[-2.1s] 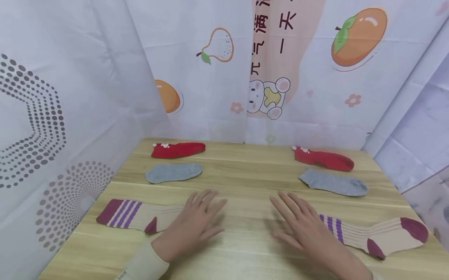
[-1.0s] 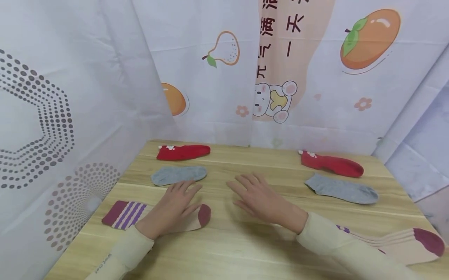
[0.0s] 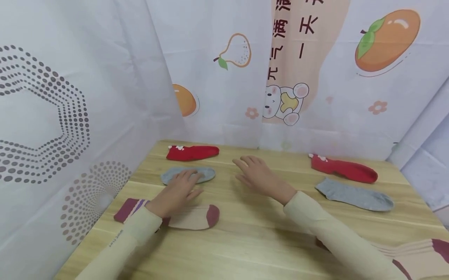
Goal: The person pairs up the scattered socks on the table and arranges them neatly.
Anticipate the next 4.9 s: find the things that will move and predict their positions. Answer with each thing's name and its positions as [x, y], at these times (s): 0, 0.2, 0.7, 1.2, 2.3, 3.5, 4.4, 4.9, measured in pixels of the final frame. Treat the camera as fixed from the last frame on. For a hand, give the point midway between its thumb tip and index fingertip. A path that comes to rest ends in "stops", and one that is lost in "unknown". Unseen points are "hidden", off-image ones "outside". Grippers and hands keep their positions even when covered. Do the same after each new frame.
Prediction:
left hand: [201, 184] [201, 182] [192, 175] [187, 165] [167, 152] [174, 153] [168, 155] [170, 153]
right hand: [233, 169] [232, 168] [224, 165] [217, 162] [205, 153] [208, 155] [213, 149] [222, 145]

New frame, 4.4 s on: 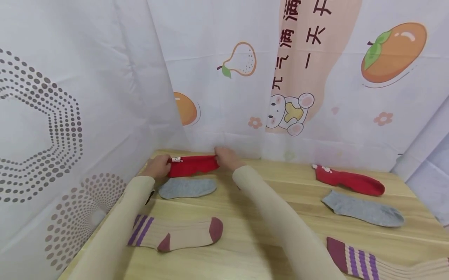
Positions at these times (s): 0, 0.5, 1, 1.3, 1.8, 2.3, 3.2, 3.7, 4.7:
red sock with white charm: [194, 165] [199, 162] [214, 160] [218, 163] [226, 167] [238, 175] [257, 193] [271, 207] [280, 239]
left hand: [166, 165] [169, 163] [181, 163] [182, 166] [189, 171] [197, 176] [215, 189] [225, 199] [234, 229]
right hand: [215, 159] [224, 155] [240, 156] [244, 159] [253, 164] [264, 171] [288, 193] [304, 208] [320, 238]

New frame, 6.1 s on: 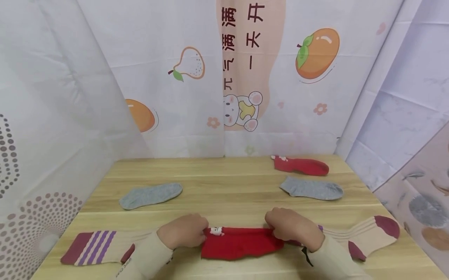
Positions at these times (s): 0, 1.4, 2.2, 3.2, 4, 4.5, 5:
left hand: [200, 241] [211, 225] [231, 200] [277, 172] stops
right hand: [276, 233] [288, 209] [317, 192] [325, 186] [317, 171] [314, 167] [317, 174]

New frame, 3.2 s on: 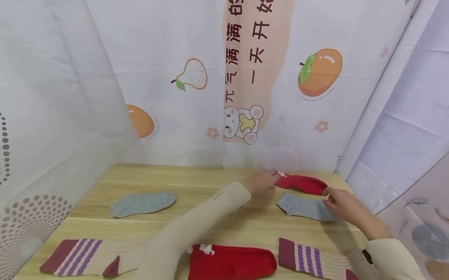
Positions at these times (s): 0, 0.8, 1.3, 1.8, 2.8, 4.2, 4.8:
red sock with white charm: [300, 183] [300, 183] [295, 183] [294, 185] [291, 178] [279, 182] [267, 188]
left hand: [276, 185] [277, 179] [277, 180] [275, 182] [268, 170] [253, 175] [241, 180]
right hand: [324, 201] [315, 185] [312, 181] [315, 188] [319, 181] [309, 187] [299, 193]

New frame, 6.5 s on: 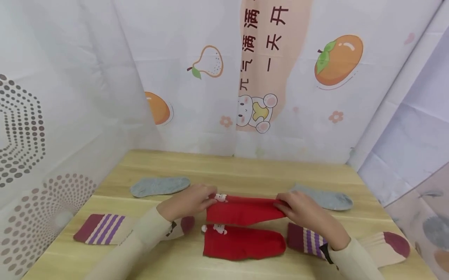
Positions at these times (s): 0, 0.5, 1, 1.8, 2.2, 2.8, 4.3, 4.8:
red sock with white charm: [244, 211] [243, 227] [244, 238] [244, 237] [247, 237] [245, 237] [245, 213] [246, 202]
left hand: [215, 205] [213, 220] [214, 230] [218, 218] [230, 254] [230, 264] [231, 234] [233, 219]
right hand: [277, 211] [277, 226] [277, 235] [274, 233] [260, 243] unknown

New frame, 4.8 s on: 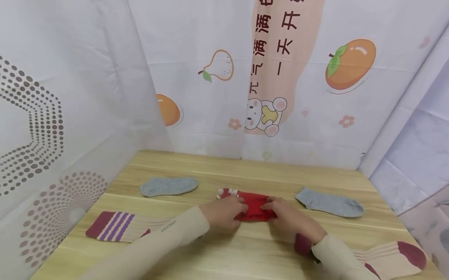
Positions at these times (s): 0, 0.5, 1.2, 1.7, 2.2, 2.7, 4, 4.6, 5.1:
red sock with white charm: [254, 205] [255, 190] [254, 171] [253, 164] stops
left hand: [241, 222] [243, 205] [244, 184] [244, 173] [245, 169] [226, 185] [179, 184] [160, 180] [155, 188]
right hand: [265, 216] [261, 203] [257, 181] [256, 173] [261, 175] [260, 186] [202, 190] [188, 184] [191, 197]

